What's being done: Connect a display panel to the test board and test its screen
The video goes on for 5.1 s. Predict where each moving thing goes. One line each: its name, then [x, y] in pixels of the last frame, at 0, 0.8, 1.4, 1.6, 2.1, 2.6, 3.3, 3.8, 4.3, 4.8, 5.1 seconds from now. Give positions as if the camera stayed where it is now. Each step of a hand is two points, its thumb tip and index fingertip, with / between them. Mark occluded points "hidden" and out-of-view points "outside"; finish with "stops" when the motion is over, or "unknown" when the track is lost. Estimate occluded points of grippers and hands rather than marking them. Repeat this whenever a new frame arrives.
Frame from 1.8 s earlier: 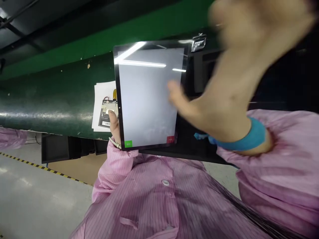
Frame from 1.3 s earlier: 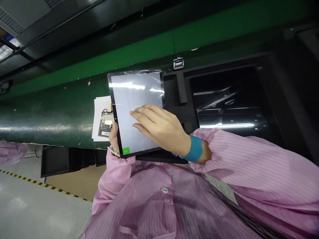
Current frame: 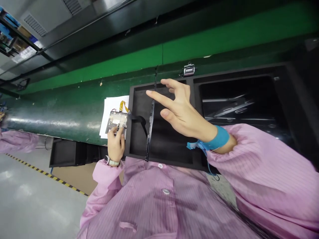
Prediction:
tablet display panel: [151, 123] [171, 120] [158, 118] [158, 118] [158, 118] [159, 118] [164, 117] [141, 43] [139, 43] [135, 43] [135, 43]
tablet display panel: [242, 110] [242, 110] [242, 110] [242, 110] [242, 110] [242, 110] [242, 110] [242, 110] [240, 116] [309, 101] outside
orange test board flex cable: [123, 106] [123, 106] [127, 120] [127, 120] [131, 119] [122, 109] stops
left hand: [121, 134]/[123, 127] [117, 129]/[119, 120] [127, 118]/[125, 122] [129, 118]/[127, 121] [132, 119]/[132, 121] [121, 120]/[115, 108] [143, 130]/[130, 111] [123, 54]/[124, 53] unknown
right hand: [161, 113]/[145, 93] [181, 116]/[184, 92] [173, 116]/[175, 100] [139, 120]/[138, 118] [131, 121]/[132, 124] [161, 93]/[162, 95] [169, 81]/[169, 81] [240, 116]/[238, 100] [200, 125]/[205, 107] [304, 115]/[293, 122] outside

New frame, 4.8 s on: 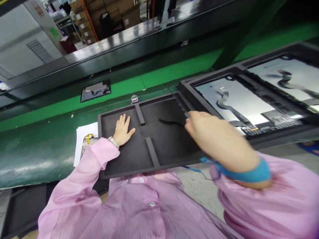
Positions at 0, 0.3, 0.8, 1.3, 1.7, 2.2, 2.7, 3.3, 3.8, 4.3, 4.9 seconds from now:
tablet display panel: [187, 114] [215, 110] [134, 135] [129, 137] [124, 141] stops
orange test board flex cable: [89, 137] [89, 137] [90, 140] [91, 142] [91, 124] [94, 146] [89, 128] [90, 129] [102, 134] [108, 140] [110, 141]
left hand: [134, 129]/[129, 117] [134, 129]/[130, 117] [102, 125]/[105, 119] [90, 140]/[95, 135] [92, 127]/[91, 126] [96, 136]/[101, 129] [94, 133]/[99, 137] [91, 130]/[97, 128] [102, 135]/[103, 138] [108, 138]/[107, 142] [109, 139]/[109, 143]
right hand: [188, 122]/[189, 126] [240, 103]/[247, 116] [153, 135]/[155, 139] [142, 140]/[139, 138] [132, 141]/[134, 135] [120, 151]/[118, 130] [121, 145]/[115, 133] [117, 127]/[110, 139] [112, 143]/[114, 146] [110, 142]/[114, 147] [110, 140]/[113, 145]

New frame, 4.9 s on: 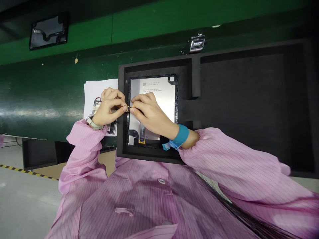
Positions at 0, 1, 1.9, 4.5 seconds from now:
orange test board flex cable: [126, 108] [125, 109] [110, 102] [110, 102]
left hand: [129, 107]/[125, 111] [132, 113]/[123, 113] [110, 133]/[114, 121] [129, 140]/[125, 121]
right hand: [130, 108]/[131, 115] [124, 115]/[128, 118] [168, 130]/[175, 115] [186, 69]/[171, 69]

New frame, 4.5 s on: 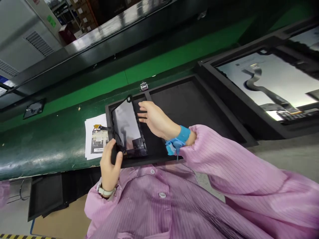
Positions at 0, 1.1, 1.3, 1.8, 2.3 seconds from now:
tablet display panel: [128, 129] [103, 127] [115, 125] [125, 125] [122, 125]
left hand: [120, 151]/[116, 139] [84, 131]/[94, 124] [94, 130]/[105, 124] [104, 134]/[107, 124] [101, 135]/[111, 126]
right hand: [138, 103]/[135, 103] [120, 139]/[122, 119] [130, 144]/[131, 120] [119, 145]/[107, 115] [127, 137]/[123, 126]

